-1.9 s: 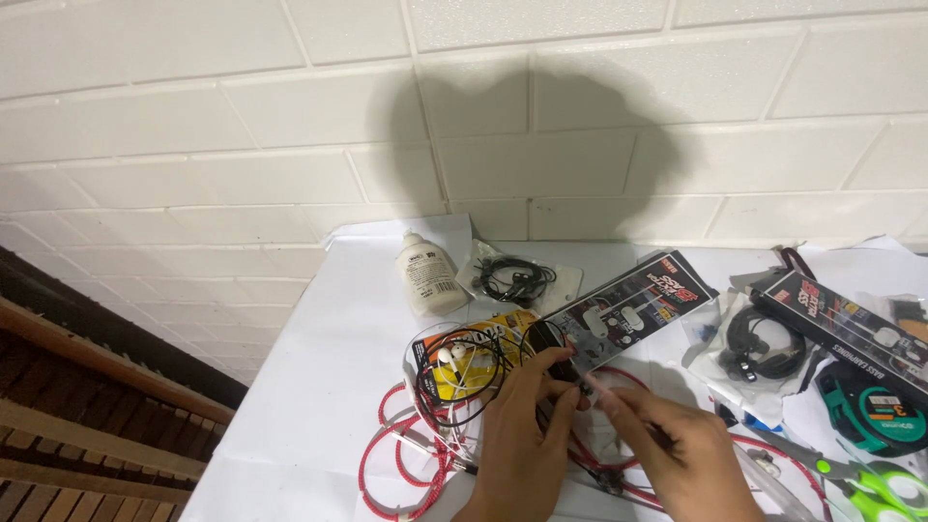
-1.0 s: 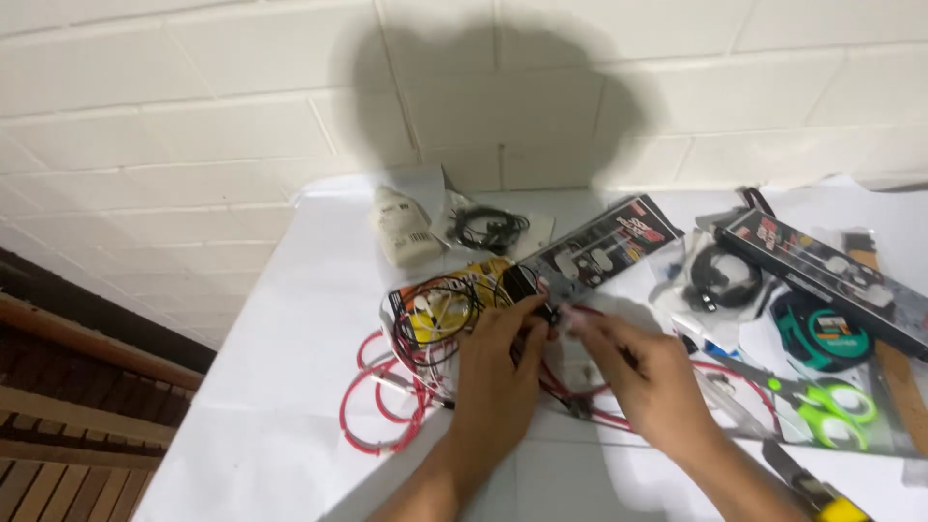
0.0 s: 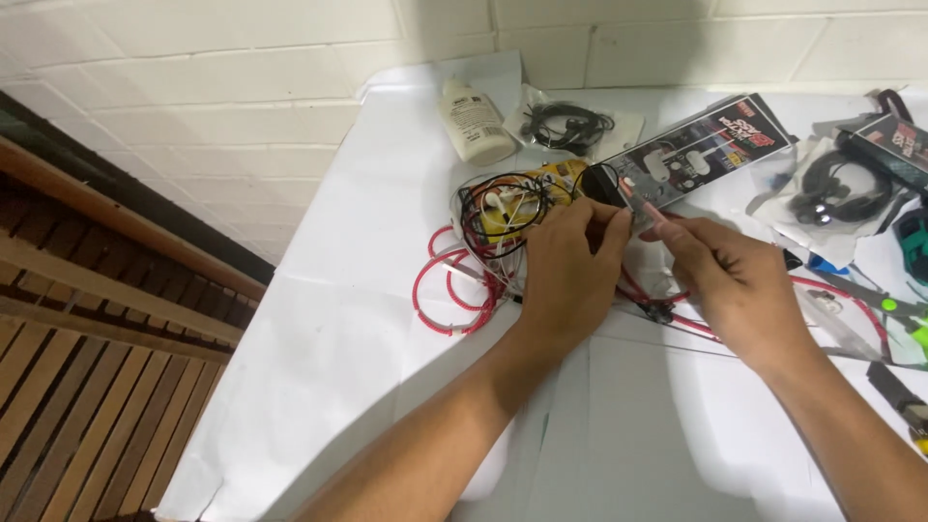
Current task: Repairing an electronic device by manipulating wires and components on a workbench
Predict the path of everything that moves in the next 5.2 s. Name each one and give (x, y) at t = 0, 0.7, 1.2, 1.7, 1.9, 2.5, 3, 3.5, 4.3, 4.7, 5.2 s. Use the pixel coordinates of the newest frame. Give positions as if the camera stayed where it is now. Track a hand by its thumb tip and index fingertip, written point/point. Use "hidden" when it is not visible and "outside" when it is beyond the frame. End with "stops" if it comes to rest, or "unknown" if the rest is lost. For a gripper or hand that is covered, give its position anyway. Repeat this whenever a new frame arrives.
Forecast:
small pink-handled metal file: (651, 212) (645, 222) (649, 217) (656, 213) (651, 218) (663, 210) (661, 213) (657, 218) (652, 220) (683, 204) (662, 213)
black wired earbud: (635, 222) (629, 222) (636, 225) (642, 226) (637, 223) (652, 220) (653, 222) (645, 221) (646, 229) (652, 210) (650, 222)
left hand: (625, 216)/(622, 230) (618, 216)/(613, 237) (623, 215)/(619, 238) (629, 213)/(623, 238) (620, 211)/(613, 235) (639, 214)/(643, 205) (642, 224)/(651, 205) (638, 223)/(642, 209) (637, 227)/(643, 221) (638, 215)/(648, 225) (640, 223)/(644, 238)
right hand: (670, 228)/(647, 239) (668, 238)/(643, 234) (674, 235)/(647, 233) (676, 233)/(653, 213) (674, 236)/(646, 241) (681, 229)/(652, 235) (678, 231)/(648, 235) (677, 239)/(649, 236) (669, 244)/(652, 217) (695, 227)/(672, 219) (678, 236)/(656, 215)

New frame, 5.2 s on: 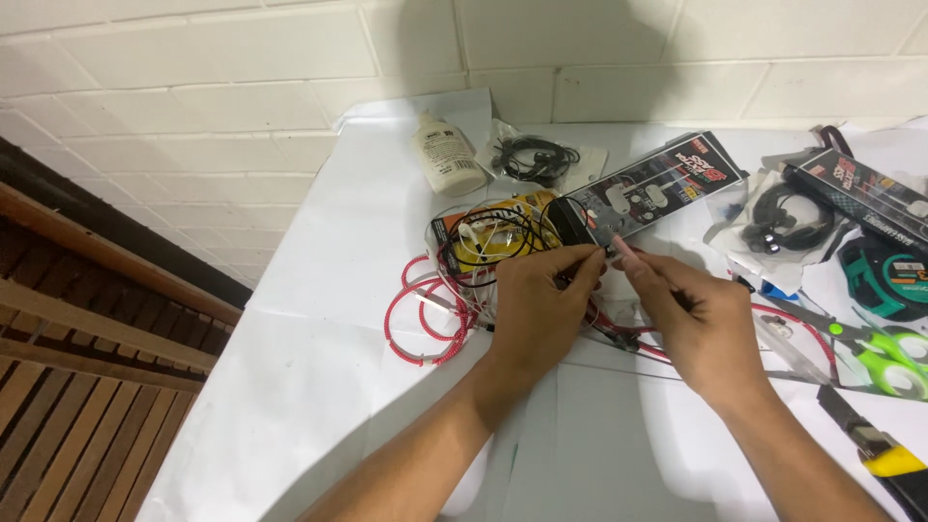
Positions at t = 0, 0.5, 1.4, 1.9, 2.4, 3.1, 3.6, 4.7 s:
left hand: (600, 254)/(605, 269) (595, 249)/(602, 263) (593, 243)/(605, 268) (596, 245)/(606, 275) (613, 247)/(619, 254) (612, 258)/(617, 253) (608, 260)/(609, 244) (596, 259)/(611, 236)
right hand: (635, 267)/(615, 246) (648, 266)/(627, 254) (643, 264)/(622, 246) (637, 265)/(623, 241) (640, 270)/(611, 263) (650, 269)/(627, 266) (641, 267)/(620, 244) (648, 255)/(656, 326)

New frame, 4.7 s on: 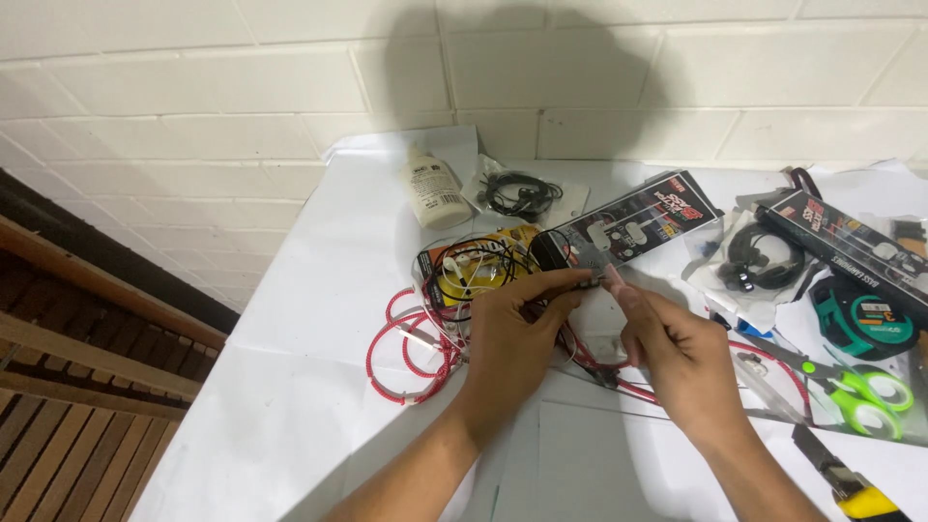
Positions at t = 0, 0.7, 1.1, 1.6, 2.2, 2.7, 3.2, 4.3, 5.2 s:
small pink-handled metal file: (612, 274) (590, 286) (595, 289) (590, 287) (592, 288) (596, 284) (599, 284) (618, 278) (620, 272)
left hand: (576, 295)/(590, 274) (580, 293)/(577, 283) (577, 296)/(577, 281) (577, 293)/(580, 284) (576, 290)/(582, 284) (579, 293)/(582, 296) (575, 290)/(584, 298) (574, 284)/(581, 299) (570, 275)/(581, 307)
right hand: (625, 293)/(633, 363) (608, 311)/(588, 282) (606, 314)/(590, 283) (607, 313)/(588, 283) (608, 311)/(589, 280) (612, 309)/(596, 277) (610, 309)/(598, 280) (634, 299)/(605, 311) (639, 293)/(607, 314)

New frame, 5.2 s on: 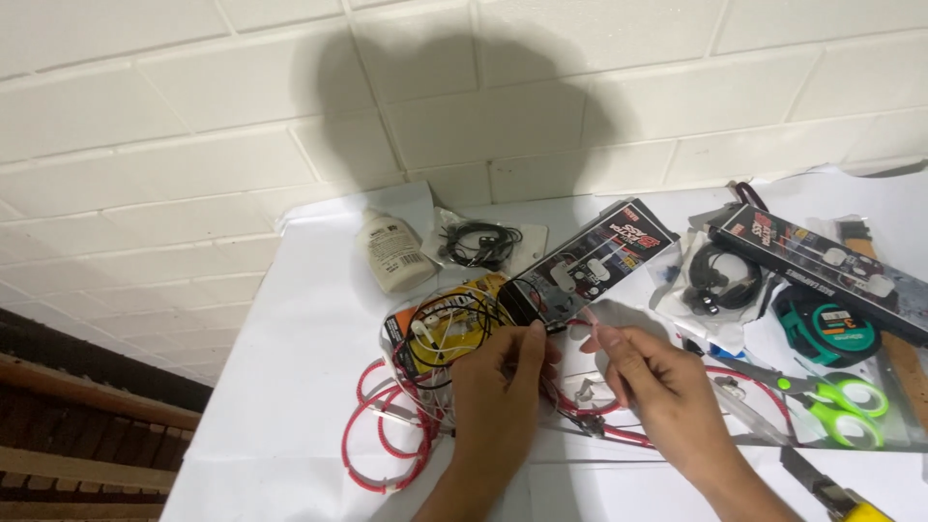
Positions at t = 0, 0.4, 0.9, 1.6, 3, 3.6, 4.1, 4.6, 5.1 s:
small pink-handled metal file: (589, 315) (589, 314) (586, 319) (571, 333) (568, 336) (573, 330) (565, 339) stops
black wired earbud: (550, 328) (550, 330) (552, 332) (553, 346) (560, 349) (564, 345) (558, 354) (554, 341) (558, 342)
left hand: (539, 327)/(554, 358) (541, 327)/(557, 361) (546, 327)/(561, 359) (540, 333)/(547, 368) (567, 354)/(551, 345) (568, 358)/(556, 339) (551, 353)/(538, 328) (555, 352)/(538, 318) (557, 352)/(540, 318)
right hand: (609, 335)/(582, 358) (604, 333)/(589, 363) (606, 335)/(586, 361) (591, 354)/(569, 339) (586, 353)/(601, 401) (589, 347)/(568, 339) (585, 358)/(570, 359) stops

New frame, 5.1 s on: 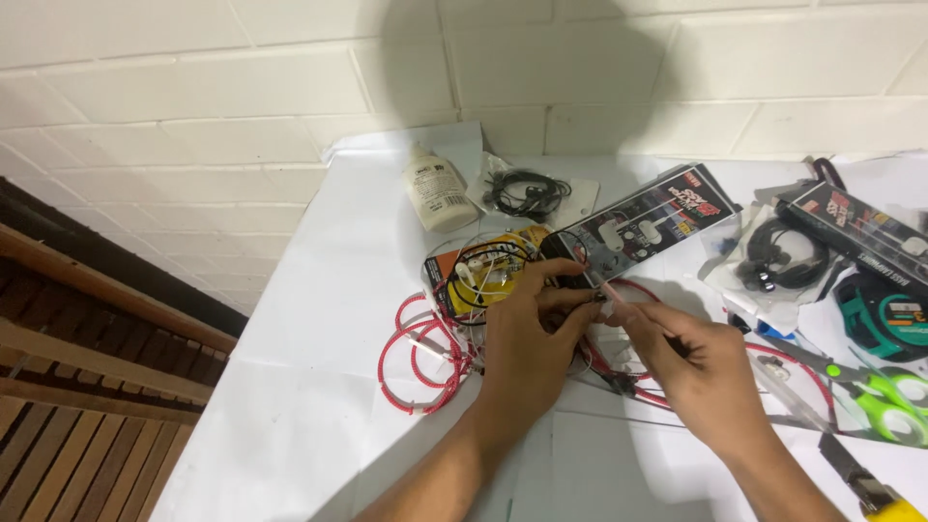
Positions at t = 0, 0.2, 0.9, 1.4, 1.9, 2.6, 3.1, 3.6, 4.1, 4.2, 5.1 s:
small pink-handled metal file: (609, 293) (615, 287) (609, 293) (610, 291) (609, 291) (610, 287) (616, 284) (622, 281) (619, 276) (622, 277) (610, 288)
left hand: (596, 307)/(582, 271) (592, 300)/(600, 271) (588, 294)/(600, 296) (589, 293)/(602, 295) (590, 290)/(597, 296) (589, 287)/(597, 287) stops
right hand: (628, 316)/(608, 322) (634, 312)/(612, 318) (620, 320)/(599, 301) (627, 315)/(605, 311) (631, 312)/(604, 318) (631, 315)/(608, 311) (629, 301)/(607, 295) (637, 304)/(611, 313) (633, 301)/(607, 312) (633, 299)/(607, 305) (633, 314)/(601, 314)

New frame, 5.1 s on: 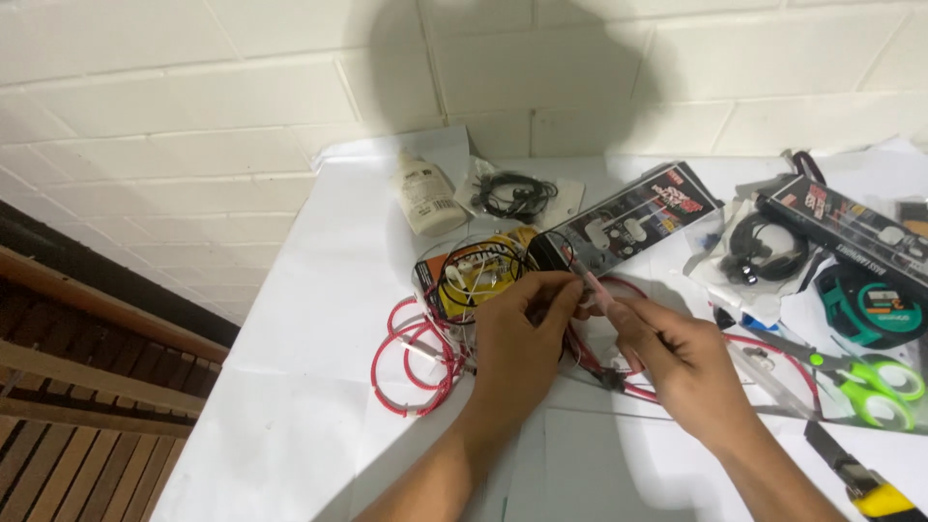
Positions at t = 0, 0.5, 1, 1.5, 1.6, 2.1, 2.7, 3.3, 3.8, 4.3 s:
right hand: (617, 310)/(587, 312) (619, 307)/(592, 337) (622, 307)/(590, 288) (628, 301)/(596, 274) (626, 297)/(597, 272) (627, 295)/(594, 272) (624, 304)/(599, 321) (618, 304)/(586, 301) (611, 303)/(592, 280) (614, 303)/(596, 291)

